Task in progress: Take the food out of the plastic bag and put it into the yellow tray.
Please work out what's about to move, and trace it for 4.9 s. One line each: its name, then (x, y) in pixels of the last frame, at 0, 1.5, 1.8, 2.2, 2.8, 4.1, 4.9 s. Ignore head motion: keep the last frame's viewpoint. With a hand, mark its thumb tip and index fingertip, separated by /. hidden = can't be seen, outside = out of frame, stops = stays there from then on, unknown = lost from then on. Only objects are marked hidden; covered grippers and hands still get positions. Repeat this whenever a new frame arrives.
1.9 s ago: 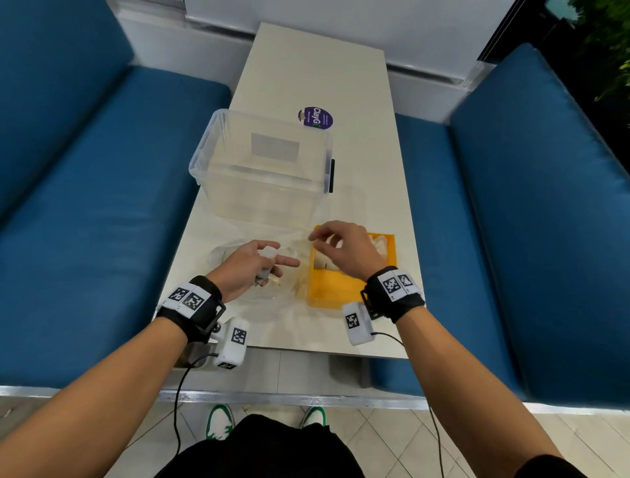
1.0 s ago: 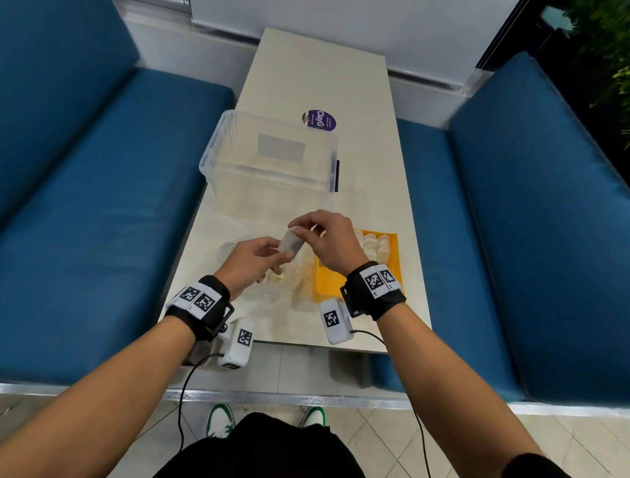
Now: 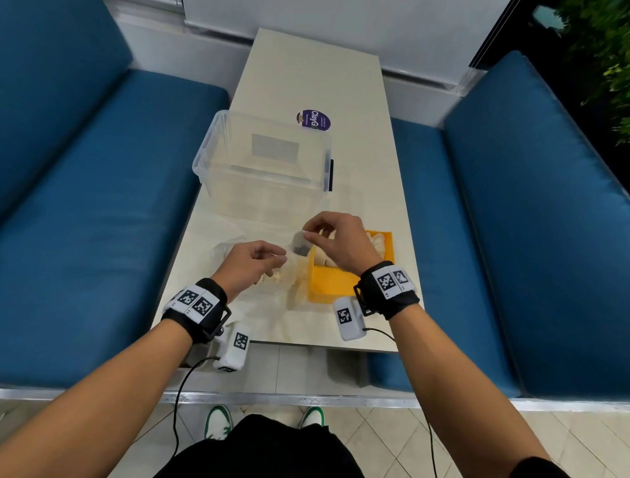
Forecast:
pale food piece: hidden (270, 258) (275, 256) (275, 243) (281, 243) (322, 259) (320, 257)
left hand: (283, 259)/(283, 254) (263, 266)/(275, 242) (272, 259)/(274, 238) (269, 244)/(282, 249) (283, 253)/(281, 254) (260, 261)/(266, 260) (265, 281)/(254, 280)
right hand: (307, 234)/(307, 233) (332, 234)/(326, 232) (271, 274)/(273, 250) (282, 245)/(284, 255) (286, 232)/(288, 235) (329, 247)/(328, 248) (272, 272)/(266, 269)

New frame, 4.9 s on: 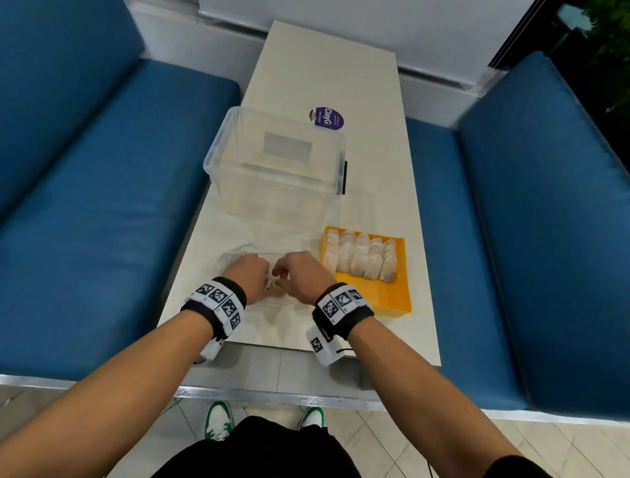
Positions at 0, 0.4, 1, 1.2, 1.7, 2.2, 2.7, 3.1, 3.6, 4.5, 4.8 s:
clear plastic bag: (268, 273) (264, 273) (269, 277) (266, 275) (261, 266) (272, 272) (281, 274) stops
pale food piece: hidden hidden hidden hidden hidden (270, 259) (277, 255) (271, 257) (283, 249) (320, 251) (346, 278)
left hand: (274, 284)/(263, 282) (255, 280)/(263, 286) (275, 259)/(276, 253) (261, 253)/(263, 250) (244, 258)/(262, 252) (256, 255)/(264, 258) (276, 246)/(282, 252) (275, 243)/(281, 250) (274, 247)/(280, 249) (307, 257)/(305, 260) (288, 249)/(287, 254)
right hand: (281, 276)/(275, 272) (281, 283)/(279, 283) (269, 266)/(271, 264) (280, 269)/(279, 260) (267, 283)/(270, 281) (281, 252)/(282, 251) (289, 248)/(286, 244) (278, 252)/(283, 249) (299, 235)/(301, 235) (327, 239)/(329, 239) (348, 272)/(347, 270)

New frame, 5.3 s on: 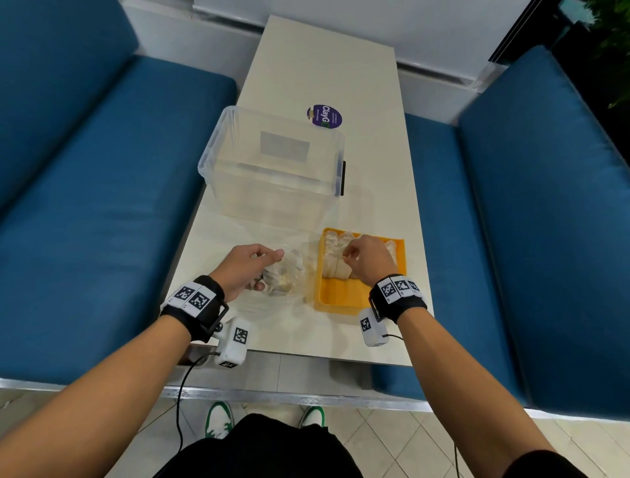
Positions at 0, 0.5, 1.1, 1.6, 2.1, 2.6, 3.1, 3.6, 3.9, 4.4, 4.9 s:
pale food piece: hidden (275, 259) (290, 249) (292, 256) (294, 255) (351, 263) (360, 276) stops
left hand: (283, 252)/(279, 260) (280, 264)/(285, 257) (284, 250)/(287, 251) (286, 258)/(288, 255) (295, 264)/(295, 266) (282, 267)/(284, 265) (277, 268)/(278, 265) (277, 268)/(278, 264) (276, 271)/(276, 267) (273, 278)/(274, 261) (294, 271)/(287, 264)
right hand: (346, 258)/(344, 259) (332, 243)/(330, 242) (301, 243)/(300, 247) (305, 249)/(293, 247) (294, 250)/(297, 244) (355, 256)/(350, 254) (363, 266)/(361, 264) (363, 263)/(362, 258) (365, 262)/(363, 261) (365, 256)/(364, 252) (287, 256)/(292, 259)

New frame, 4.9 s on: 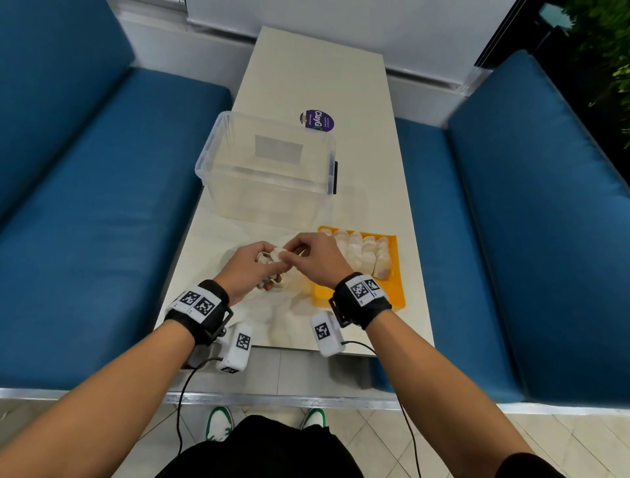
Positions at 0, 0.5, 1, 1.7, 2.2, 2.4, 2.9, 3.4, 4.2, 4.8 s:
pale food piece: (277, 254) (286, 253) (342, 251) (366, 274) stops
pale food piece: hidden hidden hidden hidden (276, 266) (279, 263) (291, 256) (288, 256) (285, 254) (333, 258)
left hand: (289, 266)/(282, 259) (288, 262)/(283, 267) (284, 255)/(279, 263) (261, 277)/(269, 261) (264, 279)/(273, 264) (275, 271)/(278, 263) (290, 264)/(284, 251) (287, 256)/(285, 258) (285, 260)/(280, 259) (275, 272)/(279, 264)
right hand: (282, 252)/(287, 255) (290, 240)/(289, 237) (349, 247)/(349, 246) (372, 261)/(370, 262) (376, 259)/(370, 259) (378, 257)/(371, 251) (293, 251)/(295, 252) (293, 245)/(289, 237) (296, 241)/(292, 240) (338, 245)/(337, 244)

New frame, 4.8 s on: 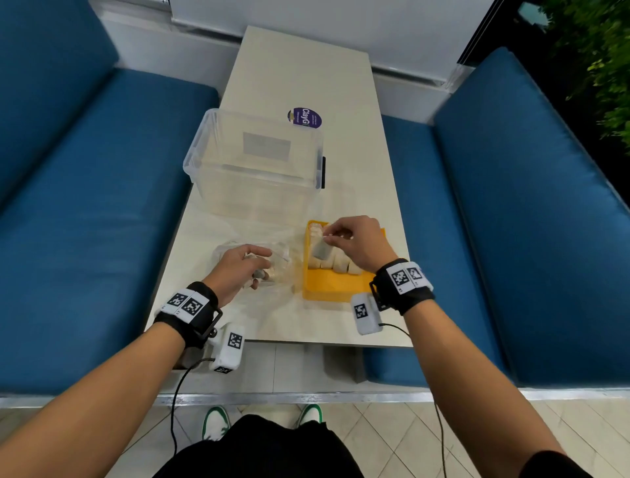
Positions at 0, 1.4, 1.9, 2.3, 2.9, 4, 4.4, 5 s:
pale food piece: (322, 249) (369, 264) stops
pale food piece: hidden (261, 253) (272, 246) (273, 243) (315, 271) (315, 261) hidden hidden
pale food piece: hidden hidden hidden hidden hidden (241, 259) (259, 256) (264, 258)
left hand: (266, 265)/(269, 258) (266, 258)/(265, 257) (276, 254)/(272, 250) (269, 253)/(268, 252) (238, 271)/(251, 257) (242, 268)/(249, 252) (267, 264)/(264, 248) (262, 256)/(267, 257)
right hand: (327, 237)/(326, 236) (354, 242)/(352, 238) (278, 234)/(277, 238) (280, 231)/(280, 231) (317, 261)/(317, 261) (319, 247)/(322, 242) (268, 251)/(267, 245) (274, 248)/(272, 240)

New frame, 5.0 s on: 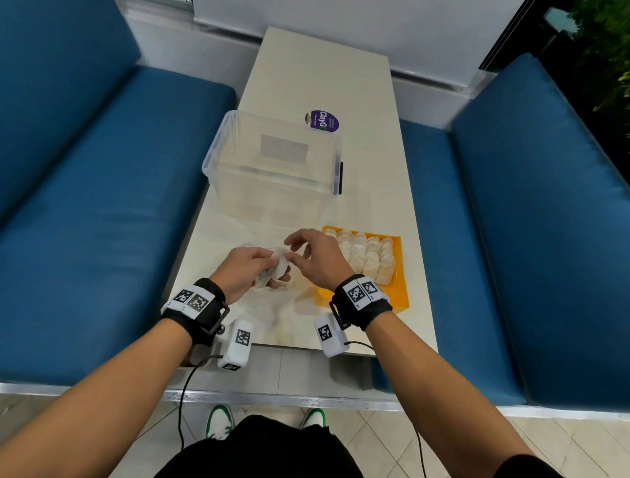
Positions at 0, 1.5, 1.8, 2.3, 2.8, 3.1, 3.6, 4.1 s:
pale food piece: (279, 263) (325, 243) (341, 274) (341, 272) hidden hidden hidden hidden
pale food piece: hidden hidden hidden (261, 269) (269, 271) (276, 265) (278, 258) (288, 260)
left hand: (277, 261)/(281, 263) (262, 274)/(277, 263) (256, 276)/(273, 265) (262, 274)/(266, 263) (275, 263)/(275, 263) (283, 254)/(281, 261) (270, 245)/(280, 261) (285, 270)/(285, 267)
right hand: (289, 254)/(288, 245) (331, 237)/(333, 238) (348, 265)/(348, 266) (350, 262)/(349, 263) (331, 251)/(329, 249) (276, 277)/(282, 258) (280, 255)/(286, 259) (293, 248)/(295, 250)

